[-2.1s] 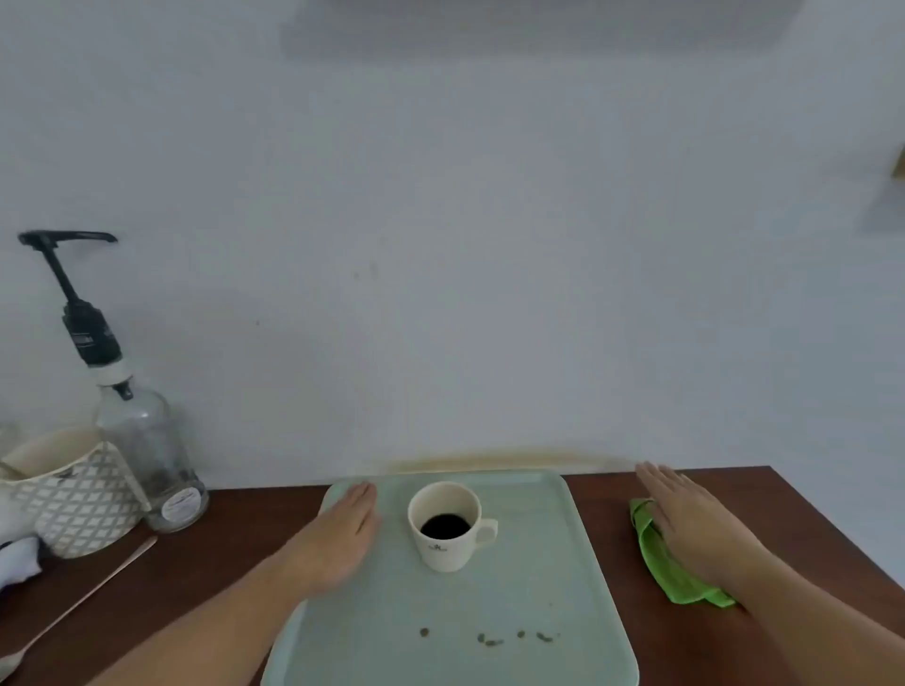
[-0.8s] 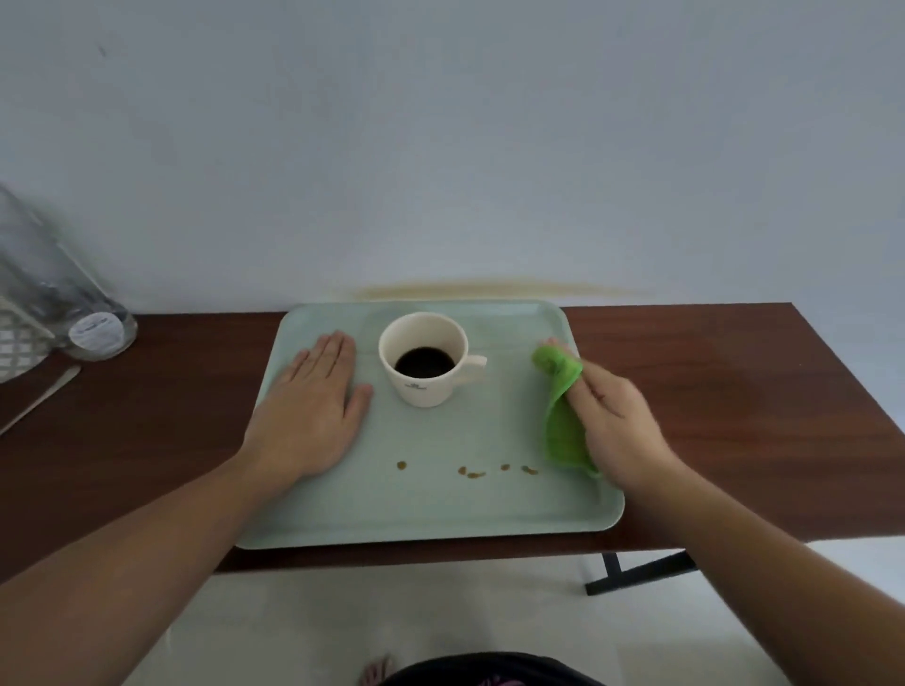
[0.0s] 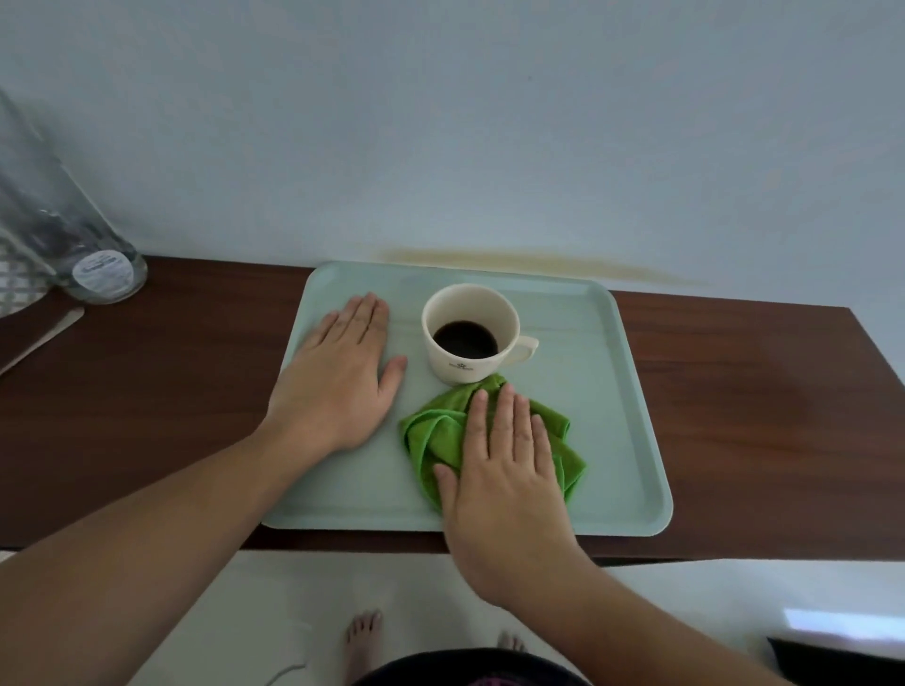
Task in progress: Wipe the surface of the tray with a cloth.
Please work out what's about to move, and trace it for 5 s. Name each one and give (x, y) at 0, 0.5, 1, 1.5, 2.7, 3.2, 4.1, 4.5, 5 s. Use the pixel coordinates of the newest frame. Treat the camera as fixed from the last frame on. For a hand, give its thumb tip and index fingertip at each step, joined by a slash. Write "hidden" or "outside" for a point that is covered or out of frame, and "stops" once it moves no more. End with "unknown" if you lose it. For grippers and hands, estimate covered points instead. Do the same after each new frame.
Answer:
green cloth: (489, 441) (563, 372) (520, 448) (468, 478) (542, 447) (549, 357) (548, 435) (529, 468) (603, 353)
cream cup of coffee: (470, 334) (470, 334) (470, 334) (470, 334) (470, 334) (457, 306) stops
right hand: (443, 456)/(489, 389) (535, 383)/(552, 328) (507, 401)/(536, 348) (403, 476)/(449, 398) (499, 412)/(535, 356) (511, 329)/(511, 284) (509, 419)/(519, 358) (486, 467)/(491, 392) (579, 332)/(600, 297)

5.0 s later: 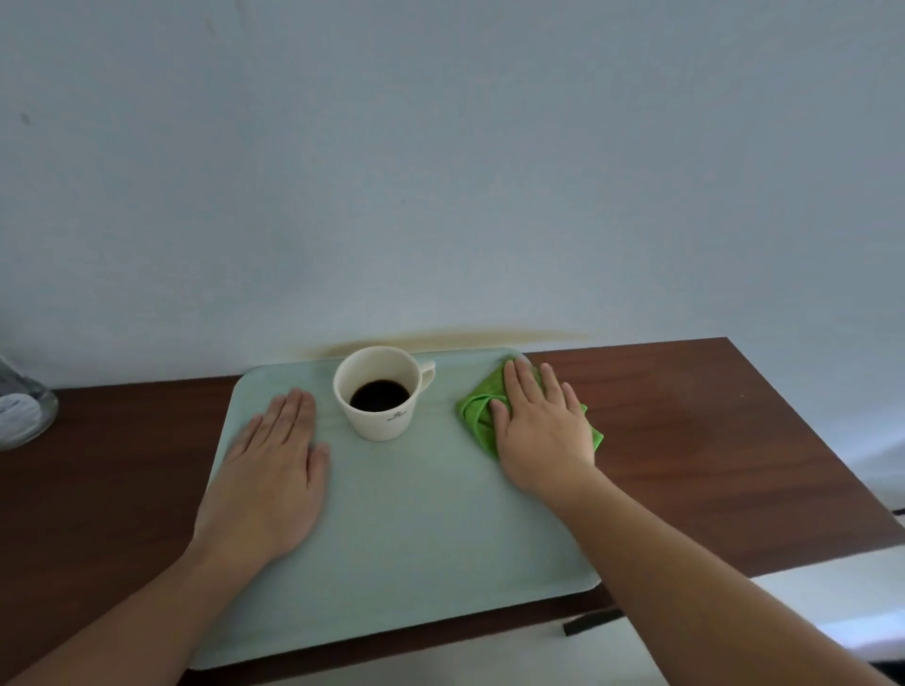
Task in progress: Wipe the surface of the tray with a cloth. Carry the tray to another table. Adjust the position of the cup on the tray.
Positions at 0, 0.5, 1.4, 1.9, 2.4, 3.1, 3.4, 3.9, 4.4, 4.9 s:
green cloth: (523, 413) (595, 409) (613, 415) (613, 415) (613, 415) hidden hidden hidden hidden hidden
pale green tray: (390, 498) (390, 498) (380, 512) (546, 592) outside outside outside outside outside outside
cream cup of coffee: (378, 392) (378, 392) (364, 403) (568, 445) outside outside outside outside outside outside
left hand: (319, 442)/(304, 392) (311, 447)/(292, 399) (235, 518)/(175, 533) (402, 579)/(327, 526) outside outside outside outside outside outside
right hand: (497, 398)/(513, 361) (600, 411)/(606, 368) (525, 492)/(566, 507) (765, 648)/outside outside unknown

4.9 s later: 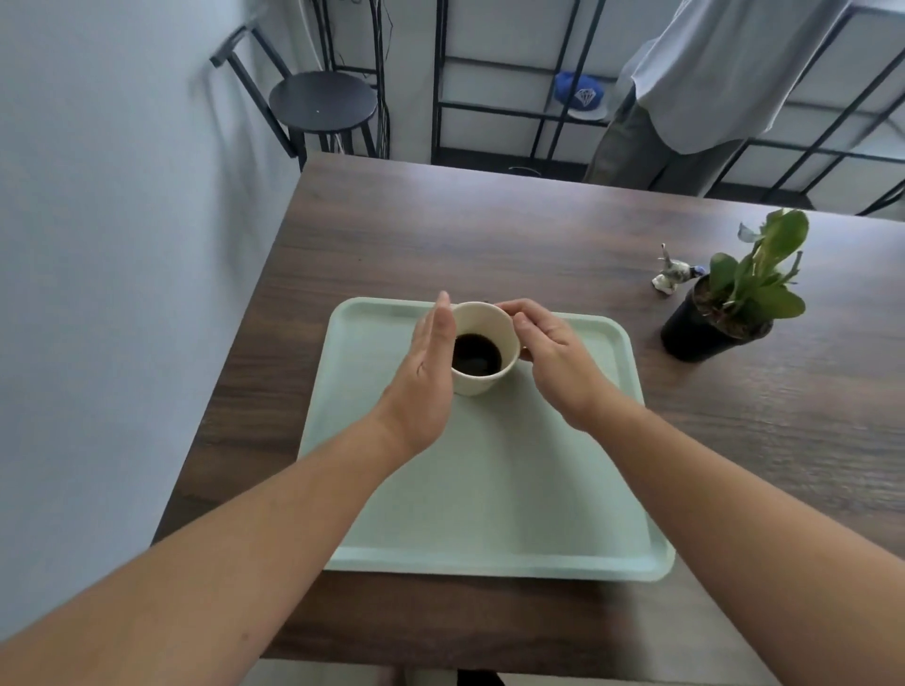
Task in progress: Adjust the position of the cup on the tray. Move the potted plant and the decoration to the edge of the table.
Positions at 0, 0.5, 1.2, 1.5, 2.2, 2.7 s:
cream cup of coffee: (477, 348) (501, 391) (498, 403) stops
plant in a black pot: (728, 297) (728, 297) (728, 297) (731, 297) (729, 297) (704, 281)
small figurine: (673, 272) (673, 272) (673, 272) (673, 272) (676, 276) (534, 237)
left hand: (448, 306)/(444, 293) (466, 353)/(479, 331) (564, 238)/(565, 268) (654, 257)/(636, 242) (674, 248)/(664, 262) (514, 213)/(519, 223)
right hand: (519, 317)/(488, 320) (554, 372)/(521, 364) (660, 354)/(699, 353) (676, 304)/(755, 315) (692, 305)/(749, 293) (670, 292)/(710, 277)

